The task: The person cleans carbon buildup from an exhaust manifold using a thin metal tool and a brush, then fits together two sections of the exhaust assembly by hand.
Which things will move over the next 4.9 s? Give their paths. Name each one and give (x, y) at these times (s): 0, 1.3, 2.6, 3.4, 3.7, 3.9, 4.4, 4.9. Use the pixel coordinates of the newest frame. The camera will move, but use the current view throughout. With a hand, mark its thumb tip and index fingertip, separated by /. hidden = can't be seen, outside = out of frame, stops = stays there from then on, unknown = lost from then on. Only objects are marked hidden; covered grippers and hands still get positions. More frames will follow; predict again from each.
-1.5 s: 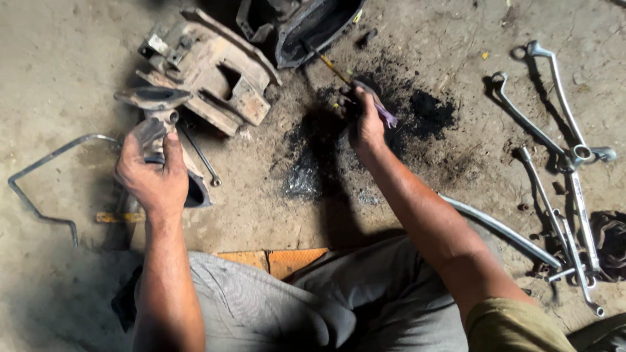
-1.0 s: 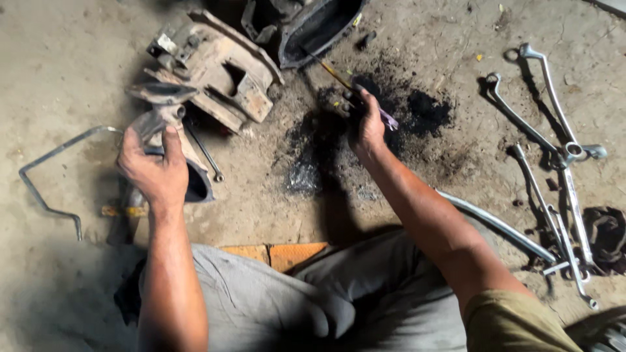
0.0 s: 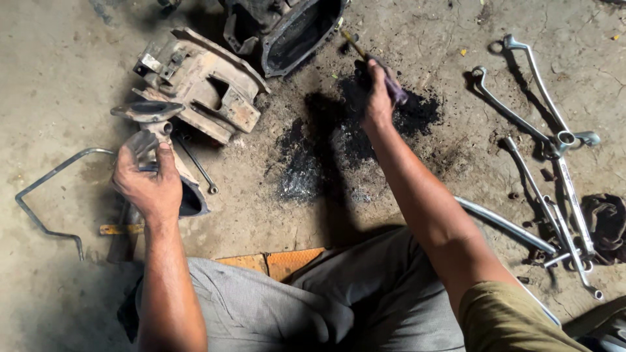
long screwdriver with purple handle: (372, 64) (362, 70) (526, 158) (500, 132) (501, 123) (505, 126) (525, 167) (546, 210)
left hand: (164, 143)/(150, 136) (169, 152)/(158, 147) (127, 162)/(101, 154) outside/(196, 339) (225, 344)/(199, 330) (232, 343)/(198, 328) outside (205, 343)/(196, 335)
right hand: (374, 65)/(369, 62) (380, 82)/(368, 69) (551, 148)/(542, 156) (537, 119)/(532, 138) (526, 118)/(523, 125) (527, 118)/(520, 122) (509, 121)/(507, 121) (500, 122)/(506, 122)

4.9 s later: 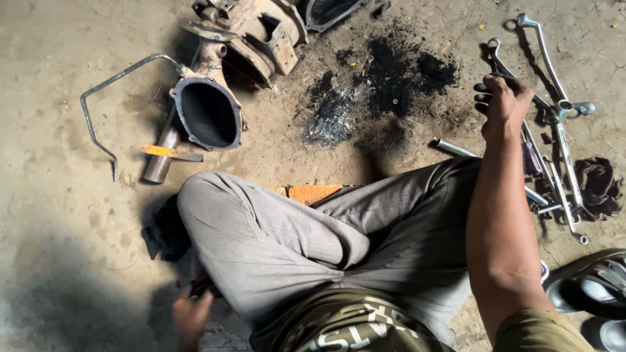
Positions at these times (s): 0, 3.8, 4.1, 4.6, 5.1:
flanged exhaust cone with thin bent tube: (208, 98) (60, 84) outside outside (66, 208)
black smartphone: (200, 288) (233, 258) stops
left hand: (211, 286)/(202, 280) outside outside outside (105, 258)/(107, 235)
right hand: (493, 76)/(497, 79) (462, 73)/(463, 72) (457, 70)/(458, 70) stops

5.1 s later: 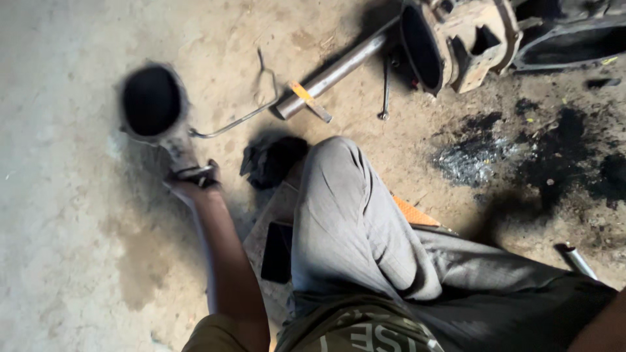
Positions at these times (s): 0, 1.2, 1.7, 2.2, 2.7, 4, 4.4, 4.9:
flanged exhaust cone with thin bent tube: (159, 115) (218, 185) stops
rusty cylindrical exhaust section with brackets: (462, 41) (462, 41) (462, 41) (462, 41) (464, 61) (458, 82) (458, 82) (444, 80)
left hand: (162, 178)/(175, 158) (274, 111)/(280, 113) (409, 36)/(401, 47) (423, 56)/(412, 48) (418, 46)/(412, 44) (418, 44)/(413, 42) (421, 48)/(413, 47) (436, 74)/(436, 47)
right hand: (600, 232)/(602, 233) (625, 221)/outside (625, 225)/outside (606, 221)/(607, 214) (476, 93)/(498, 77) (428, 152)/(437, 118) (556, 202)/(575, 187) (569, 206)/(585, 198)

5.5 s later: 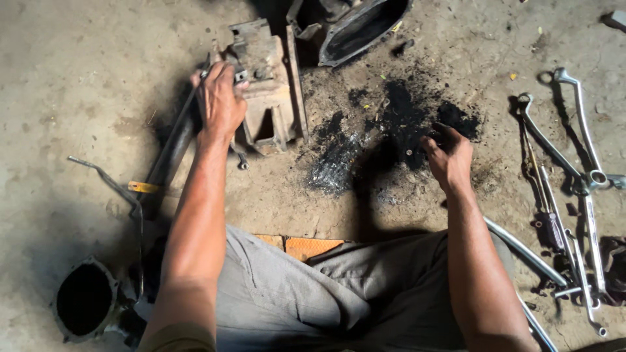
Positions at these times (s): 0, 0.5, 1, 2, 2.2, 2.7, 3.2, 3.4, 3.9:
rusty cylindrical exhaust section with brackets: (262, 90) (258, 104) (250, 110) (236, 106) (237, 105) (238, 102) (277, 111) (285, 117) (278, 113)
left hand: (243, 85)/(237, 76) (243, 117)/(236, 101) (245, 131)/(238, 116) (237, 131)/(225, 123) (241, 127)/(226, 111) (230, 111)/(218, 102) (261, 105)/(247, 85) (270, 113)/(260, 102) (276, 118)/(258, 102)
right hand: (426, 139)/(435, 124) (422, 136)/(431, 121) (414, 140)/(422, 126) (408, 138)/(413, 126) (407, 140)/(412, 130) (408, 151)/(414, 137) (271, 212)/(270, 206) (273, 205)/(268, 192) (360, 128)/(361, 121)

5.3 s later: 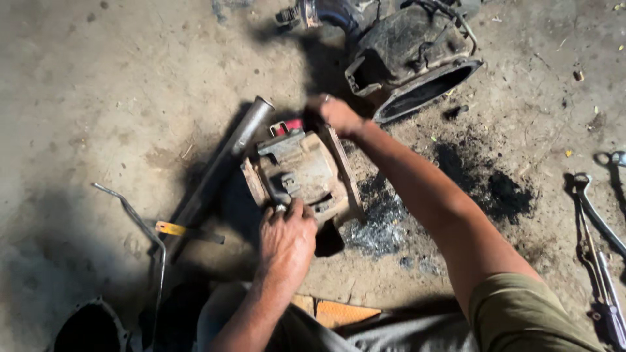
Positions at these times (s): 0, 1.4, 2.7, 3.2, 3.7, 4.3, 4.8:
rusty cylindrical exhaust section with brackets: (303, 186) (313, 190) (306, 241) (296, 240) (298, 245) stops
red-handled scraper knife: (291, 126) (359, 161) (410, 250) (368, 255) (362, 258) (364, 259) (358, 252)
left hand: (304, 226)/(302, 216) (323, 123)/(287, 125) (284, 223)/(267, 206) (274, 228)/(254, 216) stops
right hand: (314, 127)/(311, 110) (347, 171)/(365, 177) (384, 245)/(384, 218) (355, 258)/(355, 229) (354, 261)/(354, 231) (349, 266)/(351, 233) (350, 259)/(351, 227)

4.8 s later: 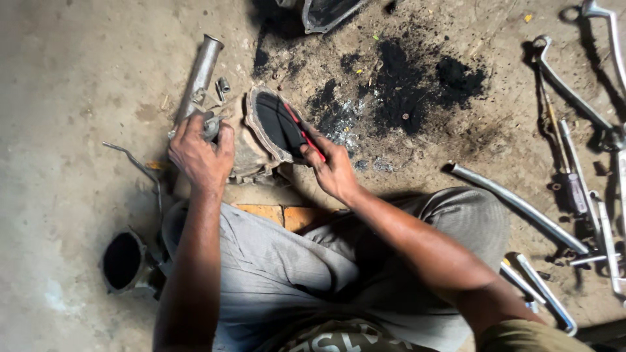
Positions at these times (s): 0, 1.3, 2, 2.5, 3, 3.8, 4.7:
rusty cylindrical exhaust section with brackets: (249, 137) (248, 131) (256, 125) (252, 122) (267, 86) hidden (256, 67)
red-handled scraper knife: (306, 137) (306, 124) (367, 93) (408, 118) (440, 90) (429, 82) (397, 91)
left hand: (224, 124)/(209, 117) (224, 113)/(207, 113) (242, 93)/(212, 86) (237, 68)/(214, 74) (230, 35)/(220, 42) unknown
right hand: (308, 147)/(308, 121) (317, 148)/(316, 121) (372, 113)/(369, 88) (413, 123)/(414, 109) (447, 103)/(447, 91) (445, 99)/(447, 84) (406, 112)/(413, 95)

